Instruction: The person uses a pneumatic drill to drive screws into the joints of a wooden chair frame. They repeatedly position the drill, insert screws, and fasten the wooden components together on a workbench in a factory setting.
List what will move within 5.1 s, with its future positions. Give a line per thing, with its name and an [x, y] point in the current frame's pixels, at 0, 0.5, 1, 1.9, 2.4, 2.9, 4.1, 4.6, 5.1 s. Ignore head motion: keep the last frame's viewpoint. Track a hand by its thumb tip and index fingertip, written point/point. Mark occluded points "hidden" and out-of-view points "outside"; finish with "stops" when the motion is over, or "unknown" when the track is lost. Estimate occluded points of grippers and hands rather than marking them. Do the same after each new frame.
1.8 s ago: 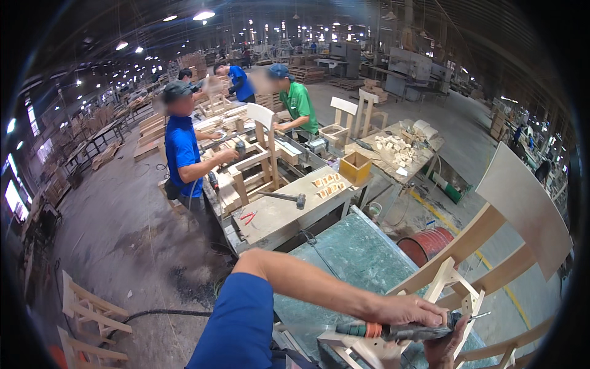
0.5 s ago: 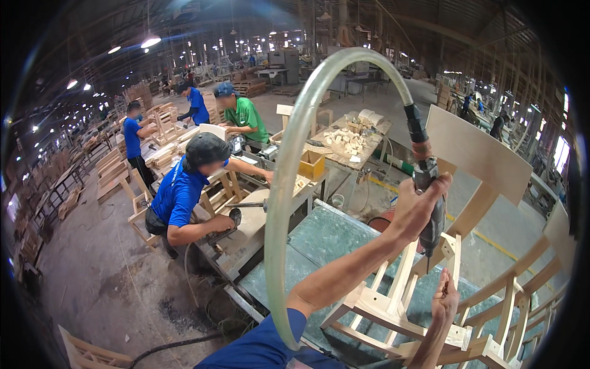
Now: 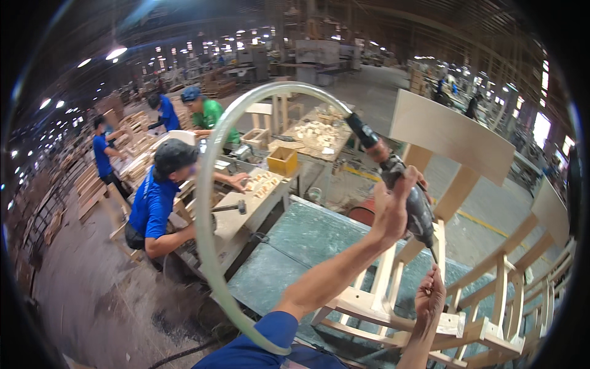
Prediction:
pneumatic drill with hose: [410, 198] [412, 208] [408, 204] [433, 229] [433, 239] [429, 239] [421, 244] [421, 243] [405, 249]
wooden chair frame: [415, 249] [415, 249] [415, 249] [414, 262] [421, 258] [426, 257] stops
small brass screw: hidden [431, 265] [432, 275] [406, 304] [408, 302] [413, 297] [400, 302] [395, 302] [382, 310]
left hand: [406, 168]/[415, 178] [406, 179]/[422, 185] [389, 163]/[418, 180] [459, 197]/[447, 211] [456, 211]/[442, 227] [449, 215]/[436, 231] [442, 221]/[429, 236] [441, 217]/[428, 234] [424, 225]/[413, 240]
right hand: [438, 268]/[433, 265] [438, 266]/[434, 264] [439, 275]/[433, 271] [385, 325]/[372, 321] [368, 326]/[365, 319] [367, 331]/[362, 324] [375, 317]/[363, 314] [371, 315]/[365, 314] [373, 324]/[362, 317]

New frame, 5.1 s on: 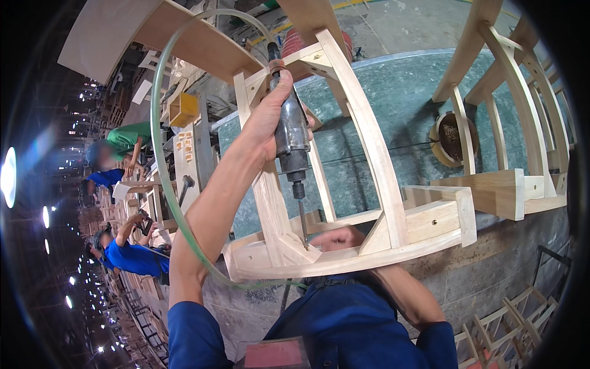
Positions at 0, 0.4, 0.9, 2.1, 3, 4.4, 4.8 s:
pneumatic drill with hose: [289, 125] [293, 128] [295, 132] [290, 117] [139, 294] [105, 334] [99, 325]
wooden chair frame: [313, 129] [303, 134] [303, 133] [323, 100] stops
small brass screw: hidden hidden hidden hidden hidden [359, 265] [345, 253]
left hand: [287, 70]/[298, 97] [301, 78]/[302, 101] [303, 85]/[305, 107] [297, 39]/[318, 72] [69, 246]/[115, 250] [79, 306]/[75, 310] [87, 310]/[76, 302]
right hand: [321, 253]/[310, 244] [308, 277]/[309, 259] [308, 280]/[313, 263] [368, 252]/[366, 242] [366, 262]/[360, 249] [374, 269]/[365, 264] [363, 255]/[344, 244]

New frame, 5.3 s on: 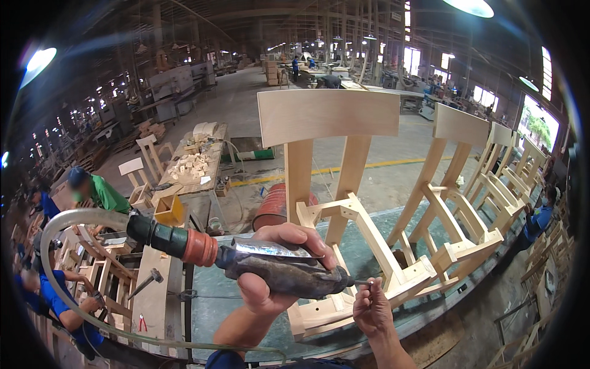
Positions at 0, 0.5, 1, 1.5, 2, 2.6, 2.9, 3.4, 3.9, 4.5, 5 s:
pneumatic drill with hose: [281, 269] [286, 279] [260, 256] [224, 266] [278, 258] [387, 202] [395, 215] [400, 229] [400, 237] [388, 237] [396, 244]
wooden chair frame: [336, 226] [336, 226] [336, 226] [336, 226] [336, 226] [347, 232] [362, 227] [372, 224] [372, 225] [365, 231] [357, 235]
small brass screw: [371, 282] [369, 282] [371, 266] [349, 264] [380, 263] [405, 262] [395, 267] [400, 262] [398, 267] [372, 282] hidden
left hand: [223, 285]/[303, 238] [237, 301]/[306, 244] [184, 268]/[269, 213] [155, 285]/[226, 220] [184, 279]/[278, 207] [401, 162]/[387, 177] [414, 188]/[396, 206] [416, 215]/[397, 230] [417, 230]/[398, 241] [407, 231]/[391, 237] [419, 237]/[403, 242]
right hand: [379, 278]/[370, 282] [376, 277]/[368, 281] [350, 296]/[348, 298] [337, 294]/[348, 292] [344, 302]/[345, 296] [388, 260]/[391, 266] [399, 265]/[401, 268] [400, 266]/[406, 271] [399, 267]/[405, 272] [404, 256]/[406, 265] [406, 254]/[406, 262]

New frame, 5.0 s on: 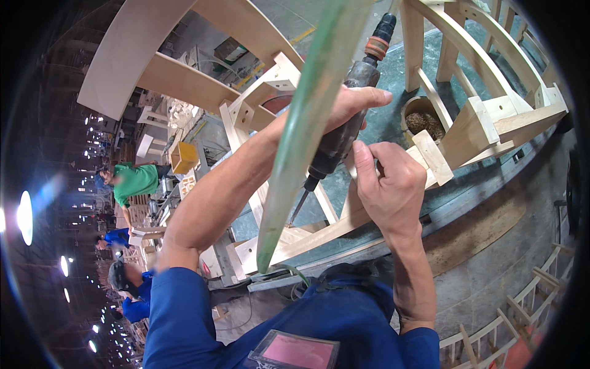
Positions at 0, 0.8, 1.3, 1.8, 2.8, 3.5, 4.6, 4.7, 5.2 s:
pneumatic drill with hose: [343, 125] [335, 129] [331, 131] [321, 126] [145, 260] [275, 244] [288, 245] [275, 241] [191, 248]
wooden chair frame: [281, 125] [285, 129] [289, 123] [282, 118] [268, 122] [276, 132] [278, 110] [277, 116] [277, 116]
left hand: [391, 100]/[366, 114] [377, 105]/[358, 116] [373, 105]/[349, 120] [358, 102]/[341, 113] [132, 257]/[140, 243] [277, 240]/[277, 234] [292, 253]/[287, 233] [275, 254]/[271, 232] [203, 272]/[184, 246]
right hand: [362, 146]/[371, 159] [362, 147]/[373, 163] [363, 148]/[373, 162] [361, 149]/[371, 164] [414, 129]/[415, 148] [408, 125]/[426, 141] [450, 108]/[450, 124] [475, 110]/[469, 106] [370, 116]/[359, 109]

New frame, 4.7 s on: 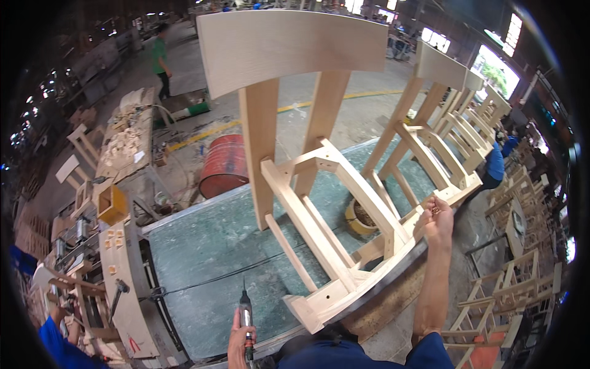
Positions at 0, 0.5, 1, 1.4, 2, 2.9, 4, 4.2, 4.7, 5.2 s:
pneumatic drill with hose: [246, 318] [199, 322] [261, 309] [286, 303] [291, 293] [308, 262] [342, 253] [343, 254] [345, 250] [342, 245]
small brass screw: hidden [390, 193] [386, 218] [381, 244] [377, 247] [373, 234] [360, 235] [362, 235] [359, 234] [355, 233]
left hand: [253, 331]/[236, 310] [220, 352]/[187, 320] [272, 347]/[274, 332] [264, 337]/[293, 331] [297, 318]/[259, 299] [283, 282]/[297, 281] [321, 279]/[312, 267] [318, 282]/[313, 272] [325, 274]/[310, 263] [311, 268]/[311, 260]
right hand: [434, 196]/[431, 194] [400, 199]/[393, 195] [394, 225]/[385, 230] [393, 239]/[383, 243] [387, 235]/[382, 240] [423, 253]/[395, 252] [414, 239]/[403, 234] [414, 239]/[402, 234] [410, 239]/[399, 233] [408, 240]/[400, 237]

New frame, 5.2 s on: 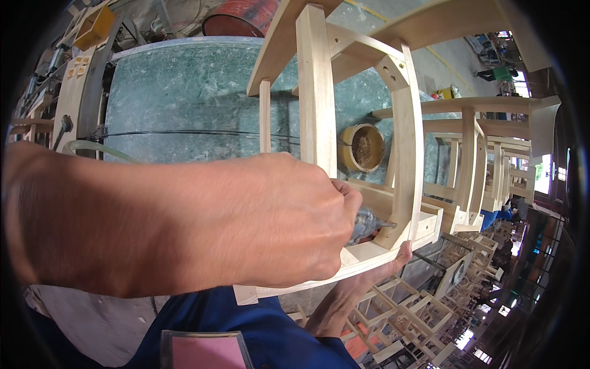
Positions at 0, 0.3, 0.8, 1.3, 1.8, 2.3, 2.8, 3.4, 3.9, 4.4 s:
pneumatic drill with hose: [361, 224] [370, 225] [369, 227] [259, 215] [157, 232] [174, 223] [170, 219] hidden hidden hidden
wooden chair frame: [364, 111] [367, 110] [367, 120] [376, 109] [364, 104] [367, 105] [357, 93] stops
left hand: [288, 226]/[295, 210] [296, 234]/[306, 219] [302, 237]/[311, 224] [184, 277]/[209, 273] [160, 243]/[164, 227] [178, 212]/[184, 205] [175, 207]/[181, 202] [206, 168]/[204, 157] [205, 158]/[203, 143] [191, 136]/[191, 116]
right hand: [409, 241]/[400, 225] [408, 242]/[402, 225] [408, 241]/[402, 220] [408, 238]/[400, 210] [410, 236]/[399, 207] [408, 235]/[389, 218] [355, 230]/[347, 233] [379, 190]/[373, 192] [368, 171]/[362, 167] [353, 176]/[345, 175]

